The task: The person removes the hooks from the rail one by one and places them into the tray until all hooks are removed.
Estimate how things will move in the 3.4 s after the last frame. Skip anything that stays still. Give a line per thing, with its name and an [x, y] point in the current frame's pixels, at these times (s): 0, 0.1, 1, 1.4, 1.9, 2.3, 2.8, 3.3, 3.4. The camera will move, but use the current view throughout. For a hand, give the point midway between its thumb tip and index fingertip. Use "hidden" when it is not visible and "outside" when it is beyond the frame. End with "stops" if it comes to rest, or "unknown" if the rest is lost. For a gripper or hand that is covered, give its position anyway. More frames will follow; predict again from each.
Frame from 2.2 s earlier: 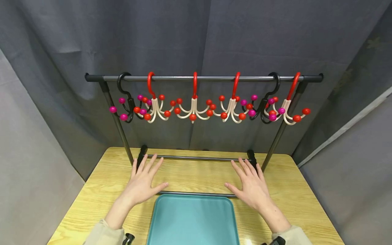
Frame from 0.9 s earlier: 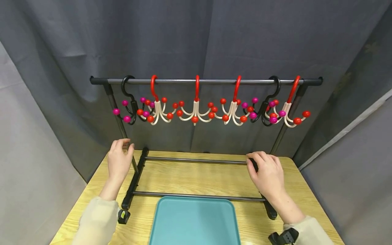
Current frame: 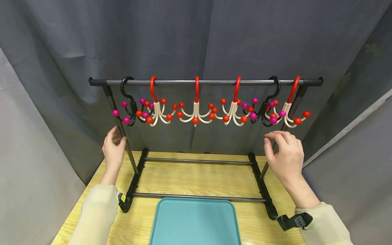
right hand: [271, 137] [274, 134] [296, 109] [298, 98] [297, 91] [296, 89] [302, 85] [307, 86] [308, 88]

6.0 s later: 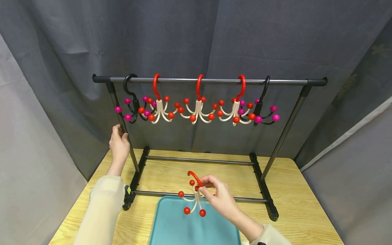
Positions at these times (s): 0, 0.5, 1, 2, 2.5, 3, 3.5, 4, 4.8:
red and white multi-prong hook: [197, 195] [187, 203] [179, 209] [169, 207] stops
right hand: [204, 184] [196, 193] [188, 199] [178, 199] [191, 185] [212, 159] [256, 109] [271, 90] [272, 86]

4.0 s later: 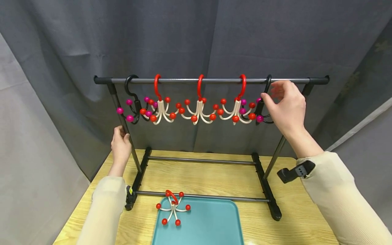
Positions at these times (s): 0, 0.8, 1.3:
right hand: [272, 90] [272, 86] [276, 81]

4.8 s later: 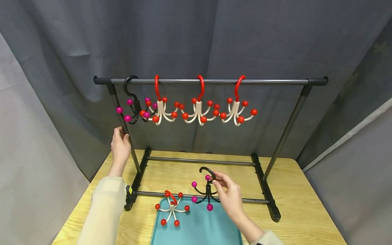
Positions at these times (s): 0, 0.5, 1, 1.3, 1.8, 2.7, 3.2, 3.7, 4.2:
black multi-prong hook with pink tips: [208, 189] [201, 197] [194, 205] [191, 207] stops
right hand: [218, 175] [210, 185] [203, 195] [202, 196] [203, 198] [218, 162] [232, 127] [243, 97] [242, 90]

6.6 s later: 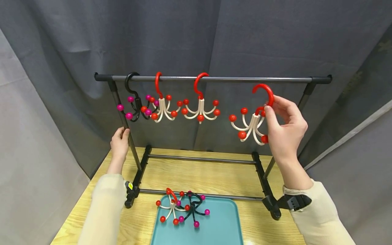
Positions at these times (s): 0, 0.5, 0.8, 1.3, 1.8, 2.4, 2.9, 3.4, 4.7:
red and white multi-prong hook: [255, 119] [250, 145] [247, 155] [240, 172] [232, 185] [225, 196] [220, 204] [216, 211] [216, 211]
right hand: [273, 102] [267, 129] [264, 140] [255, 157] [244, 173] [236, 187] [233, 198] [230, 205] [231, 159]

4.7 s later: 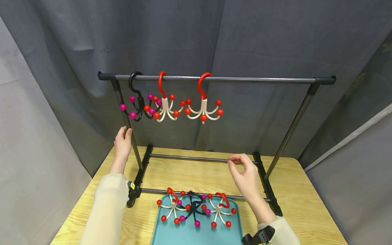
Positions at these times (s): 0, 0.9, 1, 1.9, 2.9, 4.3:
red and white multi-prong hook: [204, 103] [204, 103] [204, 103] [204, 104] [208, 100] [211, 122]
right hand: [234, 159] [223, 107] [221, 102] [206, 91] [214, 85] [218, 109]

